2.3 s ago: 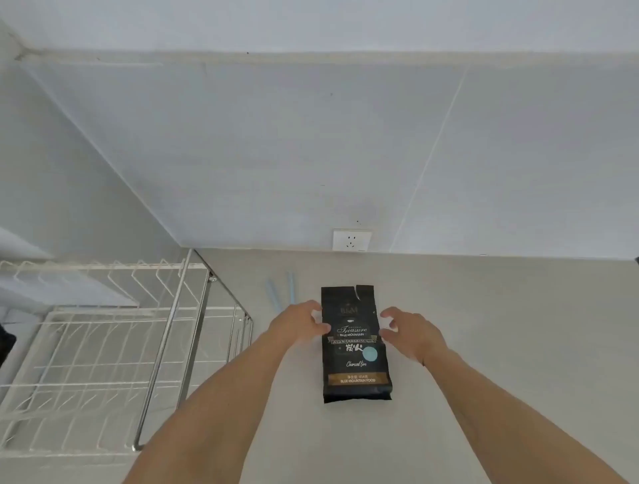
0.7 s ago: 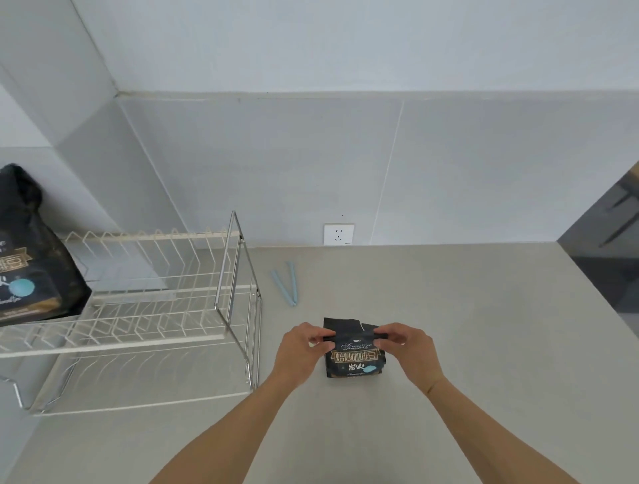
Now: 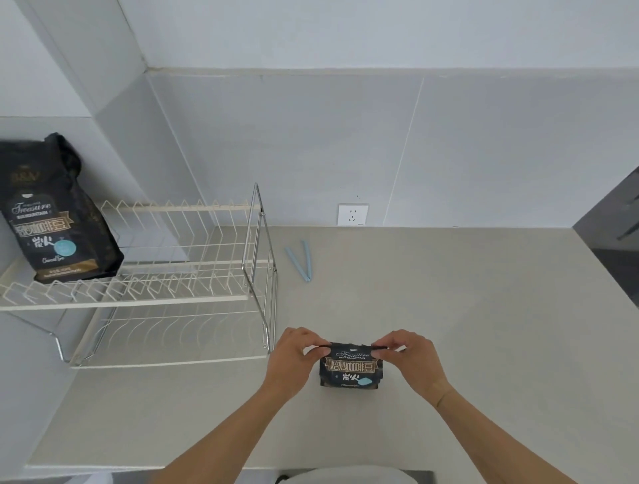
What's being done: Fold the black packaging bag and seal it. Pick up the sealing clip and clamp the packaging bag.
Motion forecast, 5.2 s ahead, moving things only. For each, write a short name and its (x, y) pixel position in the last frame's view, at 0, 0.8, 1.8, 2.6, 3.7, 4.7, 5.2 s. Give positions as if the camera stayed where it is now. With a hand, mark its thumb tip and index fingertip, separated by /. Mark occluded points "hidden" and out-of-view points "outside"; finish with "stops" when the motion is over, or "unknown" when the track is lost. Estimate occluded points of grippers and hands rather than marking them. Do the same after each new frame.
light blue sealing clip: (302, 263) (302, 263) (299, 263) (318, 299) (352, 354) (360, 361) (366, 357)
left hand: (326, 347)/(329, 343) (314, 341)/(331, 343) (315, 284)/(306, 278) (311, 308)/(311, 307) (318, 361)/(316, 353) (343, 359)/(347, 338) (363, 358)/(360, 345)
right hand: (374, 352)/(373, 348) (364, 368)/(365, 358) (365, 364)/(365, 354) (369, 359)/(371, 355) (378, 364)/(375, 357) (375, 365)/(371, 353) (376, 367)/(379, 351)

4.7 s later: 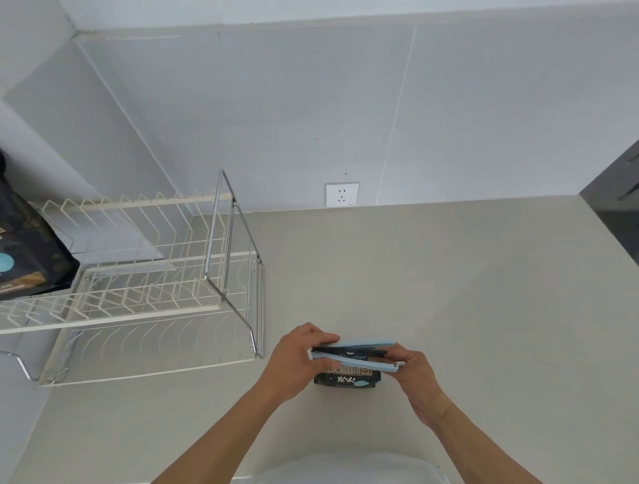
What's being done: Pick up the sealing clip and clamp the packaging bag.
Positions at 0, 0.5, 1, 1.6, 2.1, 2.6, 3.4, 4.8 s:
small black coffee bag: (348, 371) (355, 373) (356, 373) (357, 373) (365, 374) (366, 375) (347, 369) (332, 373)
light blue sealing clip: (355, 356) (367, 356) (374, 358) (367, 357) (382, 358) (387, 357) (351, 357) (318, 365)
left hand: (336, 361)/(339, 337) (357, 359)/(354, 344) (353, 360)/(351, 347) (354, 359)/(350, 346) (368, 351)/(372, 345) (363, 345)/(370, 351) (331, 329)/(336, 328) (313, 358)/(312, 350)
right hand: (372, 363)/(366, 351) (372, 367)/(375, 349) (379, 363)/(385, 352) (377, 360)/(381, 348) (371, 359)/(374, 345) (369, 357)/(375, 349) (367, 362)/(366, 351) (325, 350)/(325, 349)

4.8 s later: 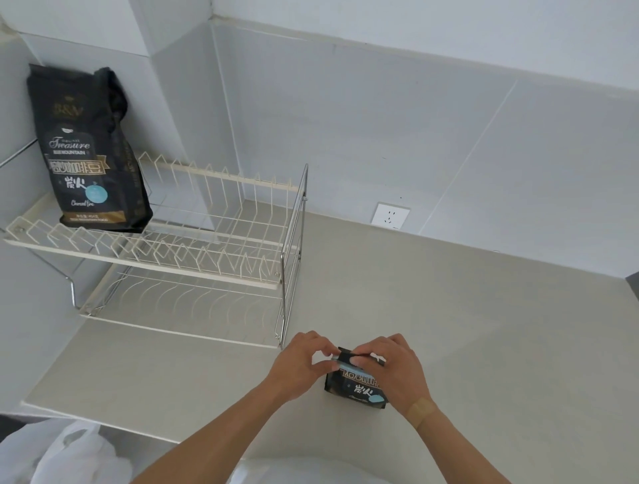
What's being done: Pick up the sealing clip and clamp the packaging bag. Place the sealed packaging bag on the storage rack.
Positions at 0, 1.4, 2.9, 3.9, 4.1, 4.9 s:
small black coffee bag: (354, 382) (359, 381) (377, 389) (362, 382) (362, 382) (369, 379)
light blue sealing clip: (352, 369) (352, 367) (389, 379) (368, 373) (367, 372) (377, 368)
left hand: (338, 362)/(338, 355) (340, 362)/(341, 352) (392, 367)/(391, 363) (340, 396)/(339, 352) (340, 396)/(337, 352) (350, 396)/(347, 358)
right hand: (353, 358)/(353, 357) (358, 364)/(358, 356) (393, 389)/(398, 372) (372, 409)/(384, 373) (371, 410)/(383, 376) (383, 411)/(394, 372)

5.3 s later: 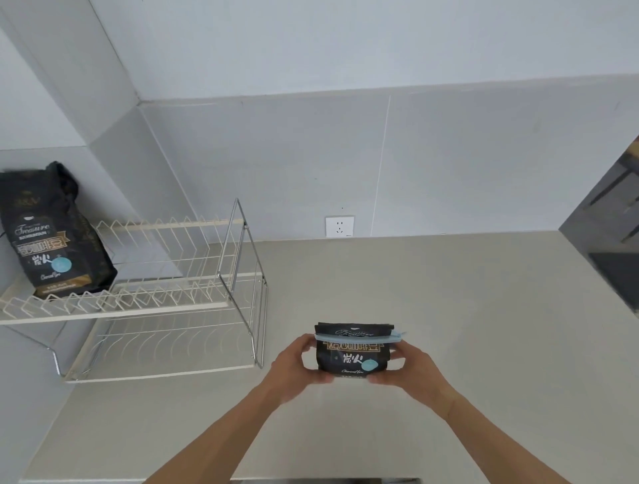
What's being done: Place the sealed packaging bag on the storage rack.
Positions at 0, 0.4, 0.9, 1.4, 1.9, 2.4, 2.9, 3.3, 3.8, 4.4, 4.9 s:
small black coffee bag: (352, 351) (357, 305) (299, 251) (183, 206) (95, 212) (125, 251) (136, 269) (127, 268) (123, 266) (135, 244) (152, 243)
light blue sealing clip: (358, 338) (362, 288) (306, 231) (189, 183) (98, 193) (129, 236) (141, 256) (133, 256) (126, 253) (137, 232) (154, 231)
left hand: (332, 378)/(325, 340) (334, 338)/(325, 298) (271, 287)/(262, 243) (155, 246)/(140, 202) (66, 248)/(67, 205) (99, 279)/(98, 239) (110, 293)/(117, 256) (102, 279)/(106, 239) (95, 241)/(98, 237) (103, 218)/(107, 215) (127, 213)/(133, 214)
right hand: (368, 376)/(372, 340) (375, 334)/(380, 300) (319, 285)/(328, 248) (198, 240)/(216, 199) (117, 244)/(137, 199) (137, 274)/(156, 237) (151, 284)/(165, 248) (136, 278)/(164, 250) (143, 279)/(155, 244) (158, 255)/(170, 222) (170, 254)/(181, 224)

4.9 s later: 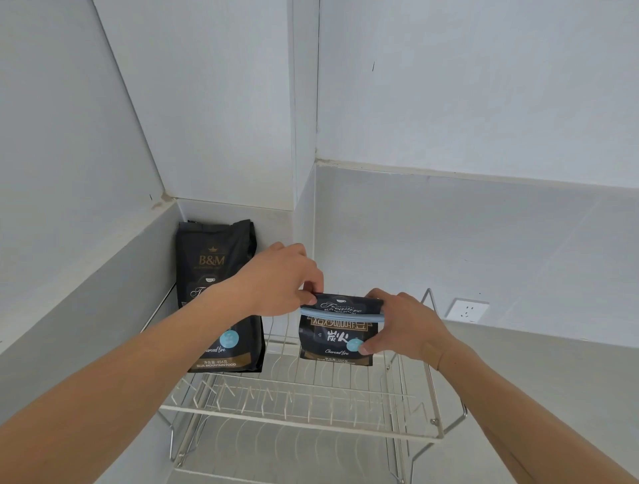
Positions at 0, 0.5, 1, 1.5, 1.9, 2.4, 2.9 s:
light blue sealing clip: (341, 316) (345, 313) (348, 311) (347, 313) (348, 313) (355, 315) (346, 314)
right hand: (359, 350)/(362, 308) (360, 335)/(364, 286) (358, 348)/(388, 314) (349, 342)/(368, 306) (352, 338)/(374, 311) (361, 339)/(381, 313) (354, 341)/(372, 314)

